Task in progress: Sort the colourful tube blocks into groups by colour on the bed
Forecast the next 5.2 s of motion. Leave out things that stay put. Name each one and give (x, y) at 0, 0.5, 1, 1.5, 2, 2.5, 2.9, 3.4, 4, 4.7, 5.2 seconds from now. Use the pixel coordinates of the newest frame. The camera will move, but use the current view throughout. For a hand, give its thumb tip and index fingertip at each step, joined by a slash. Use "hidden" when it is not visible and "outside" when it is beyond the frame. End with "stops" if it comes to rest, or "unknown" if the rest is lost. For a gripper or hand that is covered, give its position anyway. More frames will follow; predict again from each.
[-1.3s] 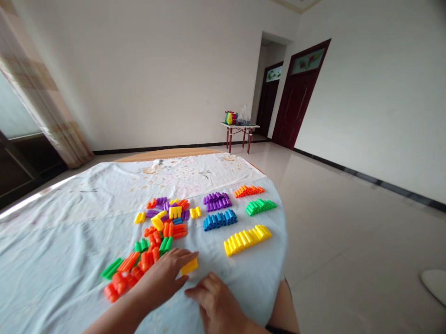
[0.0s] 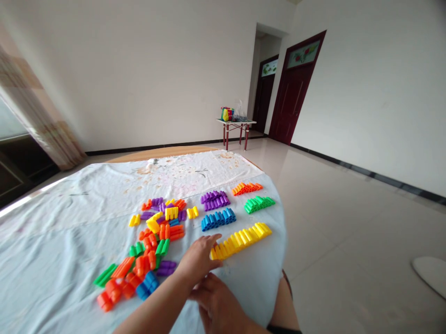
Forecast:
yellow tube block: (219, 251) (214, 259) stops
blue tube block: (147, 286) (147, 286) (147, 286) (147, 286) (148, 288) (173, 292) (172, 296) (177, 291) (219, 215) (220, 217) (229, 219)
left hand: (220, 266)/(221, 236) (152, 233)/(154, 232) (87, 266)/(93, 264) (103, 268)/(109, 268) (106, 269)/(111, 266) (105, 269)/(112, 267) (106, 269)/(113, 266) (107, 269)/(113, 265) (107, 268)/(113, 264) (108, 268)/(113, 265) (105, 268)/(112, 268)
right hand: (197, 308)/(178, 300) (202, 304)/(181, 304) (204, 302)/(182, 301) (170, 301)/(161, 288) (156, 292)/(142, 274) (196, 280)/(171, 282) (179, 309)/(164, 282) (181, 299)/(161, 280) (220, 219)/(208, 206) (221, 220)/(208, 210) (183, 259)/(164, 255)

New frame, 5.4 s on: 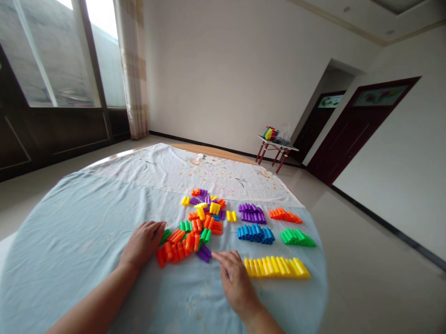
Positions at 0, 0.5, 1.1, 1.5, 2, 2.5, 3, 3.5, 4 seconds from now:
green tube block: (165, 236) (165, 236) (161, 238) (170, 231) (171, 228) (172, 224) stops
orange tube block: (177, 237) (177, 237) (177, 237) (181, 235) (180, 238) (179, 242) (178, 245) (174, 246) (213, 240)
orange tube block: (178, 251) (178, 251) (178, 251) (178, 251) (181, 249) (188, 258) stops
left hand: (167, 227)/(168, 229) (166, 228)/(169, 229) (166, 242)/(169, 228) (179, 235)/(176, 227) (185, 235)/(180, 238) (183, 234)/(180, 243) (158, 228)/(163, 223) (161, 232)/(165, 228) (158, 232)/(164, 228)
right hand: (224, 267)/(210, 253) (226, 274)/(210, 260) (226, 273)/(212, 260) (226, 272)/(211, 259) (226, 273)/(212, 259) (226, 273)/(212, 259) (220, 269)/(210, 256) (177, 258)/(175, 234) (215, 254)/(212, 228)

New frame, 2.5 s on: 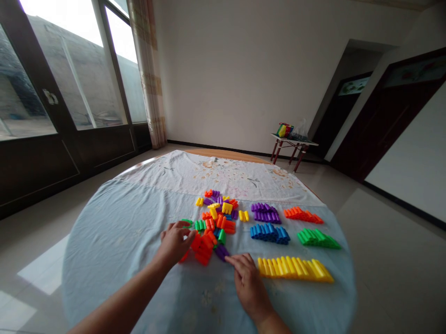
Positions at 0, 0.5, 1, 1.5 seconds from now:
orange tube block: (194, 239) (193, 241) (190, 242) (224, 237)
left hand: (196, 231)/(194, 240) (175, 225)/(180, 222) (177, 230)/(181, 226) (175, 230)/(181, 226)
right hand: (239, 269)/(224, 256) (232, 265)/(222, 253) (192, 253)/(190, 231) (226, 250)/(223, 226)

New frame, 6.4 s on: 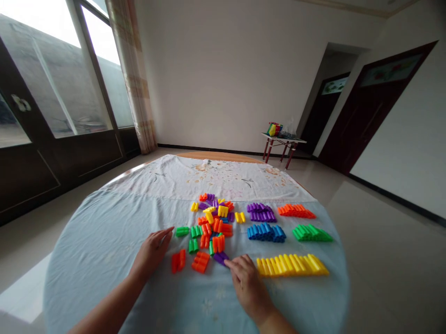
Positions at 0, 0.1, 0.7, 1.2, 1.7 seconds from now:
right hand: (234, 270)/(222, 261) (234, 270)/(222, 261) (200, 274)/(197, 257) (204, 276)/(197, 262) (225, 258)/(222, 239)

